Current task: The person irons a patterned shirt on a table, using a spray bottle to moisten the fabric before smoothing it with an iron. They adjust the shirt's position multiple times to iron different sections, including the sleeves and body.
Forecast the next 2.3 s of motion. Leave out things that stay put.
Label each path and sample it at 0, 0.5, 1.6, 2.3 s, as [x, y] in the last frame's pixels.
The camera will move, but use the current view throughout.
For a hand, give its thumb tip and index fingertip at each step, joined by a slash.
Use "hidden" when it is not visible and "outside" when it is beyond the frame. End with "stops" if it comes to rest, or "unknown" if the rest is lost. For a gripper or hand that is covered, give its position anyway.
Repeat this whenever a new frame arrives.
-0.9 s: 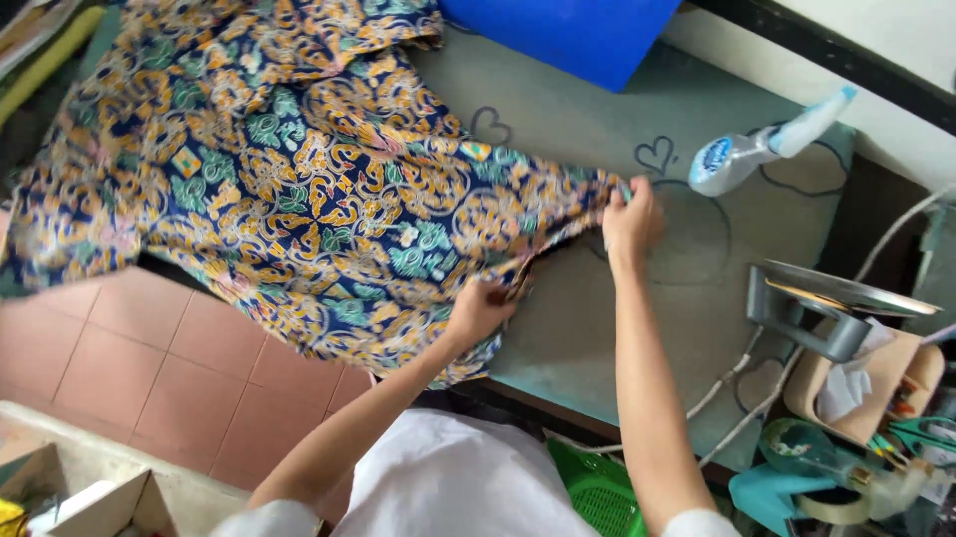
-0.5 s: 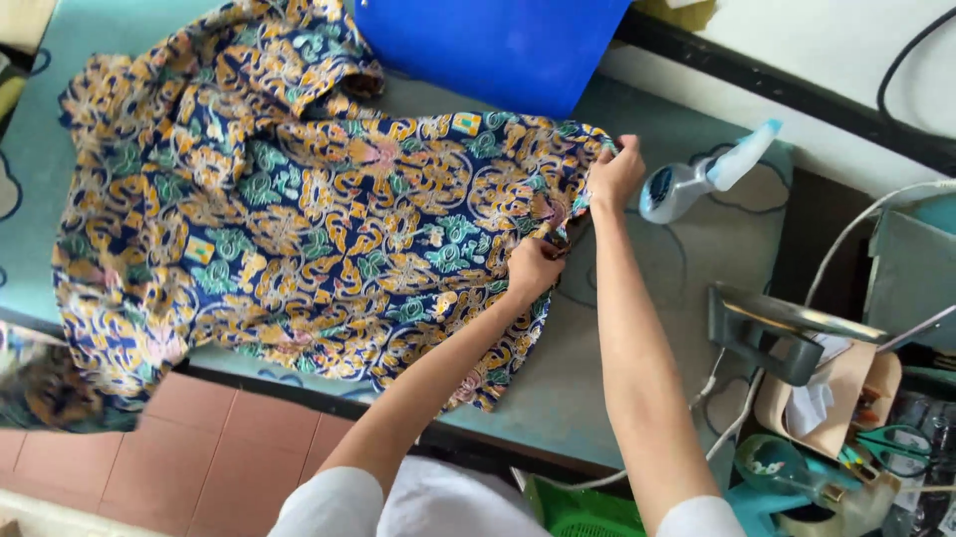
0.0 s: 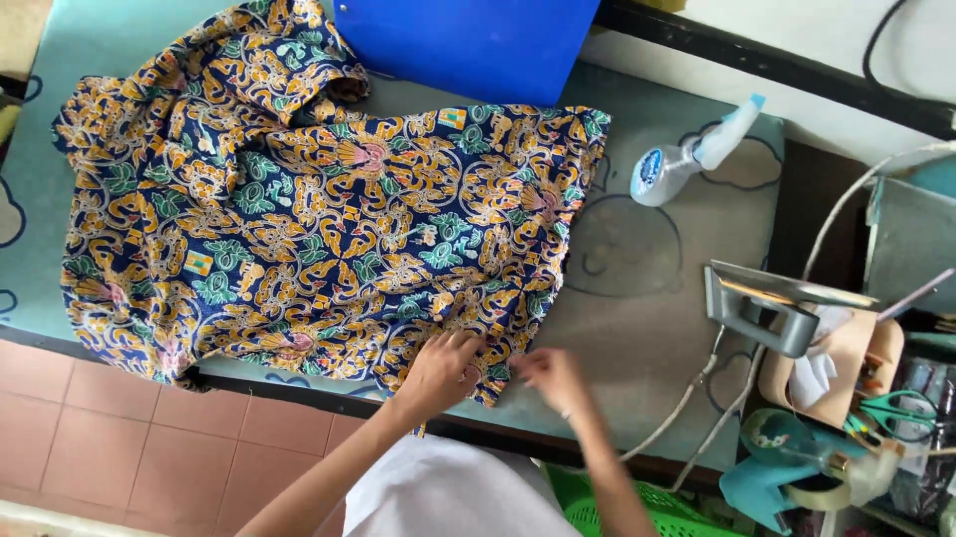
navy and orange patterned shirt: [321, 224] [314, 233] [320, 241] [337, 243]
left hand: [473, 372]/[483, 347] [459, 325]/[445, 332] [508, 436]/[524, 421] [127, 284]/[92, 307]
right hand: [512, 361]/[516, 370] [491, 353]/[515, 360] [578, 298]/[579, 320] [538, 380]/[553, 389]

